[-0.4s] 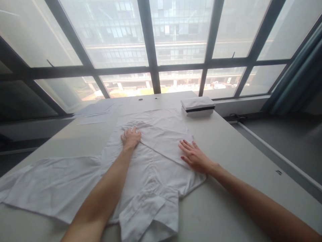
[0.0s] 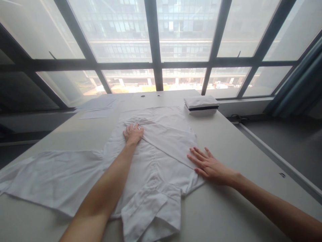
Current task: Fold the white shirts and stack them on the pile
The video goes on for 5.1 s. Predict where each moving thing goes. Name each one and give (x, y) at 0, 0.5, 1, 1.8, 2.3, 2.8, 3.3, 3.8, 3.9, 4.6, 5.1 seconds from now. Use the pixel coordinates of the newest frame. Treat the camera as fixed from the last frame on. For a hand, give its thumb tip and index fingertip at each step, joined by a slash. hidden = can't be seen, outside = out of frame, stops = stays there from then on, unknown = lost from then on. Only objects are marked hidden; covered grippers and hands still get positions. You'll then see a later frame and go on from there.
left hand: (141, 128)/(138, 125) (141, 129)/(138, 125) (130, 121)/(127, 121) (136, 121)/(137, 118) (146, 124)/(144, 120) stops
right hand: (196, 170)/(187, 156) (182, 139)/(189, 132) (183, 141)/(189, 133) (183, 141)/(188, 133) (199, 135)/(203, 130) (185, 143)/(186, 134) (191, 150)/(189, 139) (192, 172)/(187, 156) (189, 152)/(183, 146) (206, 124)/(198, 121) (185, 135)/(188, 129)

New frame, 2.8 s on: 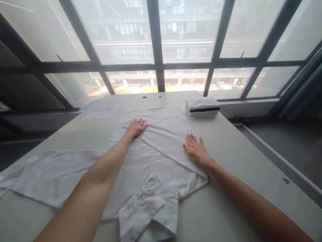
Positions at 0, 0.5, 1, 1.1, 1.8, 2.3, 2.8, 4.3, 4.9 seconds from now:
right hand: (184, 145)/(186, 136) (190, 153)/(189, 141) (190, 175)/(187, 158) (187, 155)/(183, 148) (207, 125)/(199, 123) (185, 137)/(189, 131) (185, 136)/(185, 128) unknown

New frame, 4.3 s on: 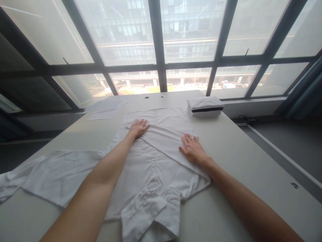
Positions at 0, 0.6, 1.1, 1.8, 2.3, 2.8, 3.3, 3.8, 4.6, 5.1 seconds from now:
left hand: (148, 125)/(147, 120) (163, 130)/(162, 119) (171, 141)/(171, 132) unknown

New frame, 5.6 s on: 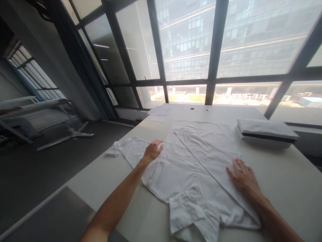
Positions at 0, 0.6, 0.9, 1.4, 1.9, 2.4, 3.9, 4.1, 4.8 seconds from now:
left hand: (162, 145)/(164, 142) (118, 155)/(119, 152) (120, 144)/(121, 144) (192, 159)/(194, 154) (187, 159)/(190, 156) (139, 141)/(143, 140) (157, 150)/(159, 146) (159, 147)/(161, 147) (161, 146)/(163, 144)
right hand: (229, 168)/(234, 160) (229, 170)/(232, 159) (229, 168)/(230, 159) (200, 175)/(195, 169) (198, 175)/(195, 172) (225, 138)/(220, 137) (232, 139)/(230, 138) (232, 139)/(230, 139) (233, 133)/(232, 129)

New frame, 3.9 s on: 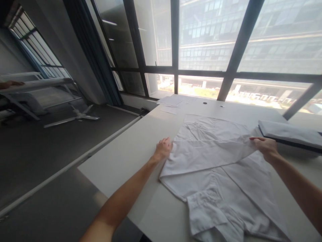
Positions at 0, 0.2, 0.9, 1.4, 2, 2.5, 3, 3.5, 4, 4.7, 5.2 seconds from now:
left hand: (170, 143)/(171, 138) (172, 140)/(174, 139) (175, 139)/(176, 137) (185, 157)/(187, 147) (174, 142)/(176, 138) (181, 152)/(181, 143) (180, 167)/(184, 157) (186, 152)/(187, 143) (185, 152)/(185, 143) (184, 151)/(183, 142) (189, 160)/(192, 149)
right hand: (255, 142)/(251, 139) (255, 142)/(251, 140) (259, 135)/(257, 131) (251, 137)/(248, 135) (243, 138)/(241, 140) (240, 139)/(240, 137) (241, 137)/(239, 137) (209, 143)/(209, 137) (234, 135)/(236, 133) (235, 128)/(236, 129) (220, 135)/(219, 130)

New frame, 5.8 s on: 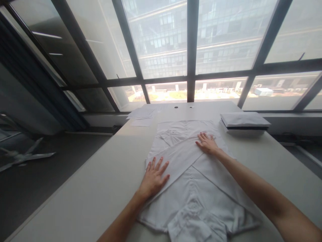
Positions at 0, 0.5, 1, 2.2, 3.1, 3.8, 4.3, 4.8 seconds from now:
white long-sleeved shirt: (188, 169) (187, 169) (188, 169) (188, 165) (189, 155) stops
left hand: (168, 176)/(168, 163) (147, 162)/(146, 156) (160, 170)/(160, 160) (166, 172)/(167, 161) (155, 157)/(156, 151) (159, 160)/(157, 153) (163, 175)/(163, 164) (170, 178)/(171, 166)
right hand: (195, 142)/(197, 135) (198, 141)/(200, 135) (200, 140)/(200, 134) (220, 175)/(218, 163) (213, 156)/(214, 147) (213, 156)/(214, 147) (213, 155)/(214, 147) (209, 160)/(207, 150)

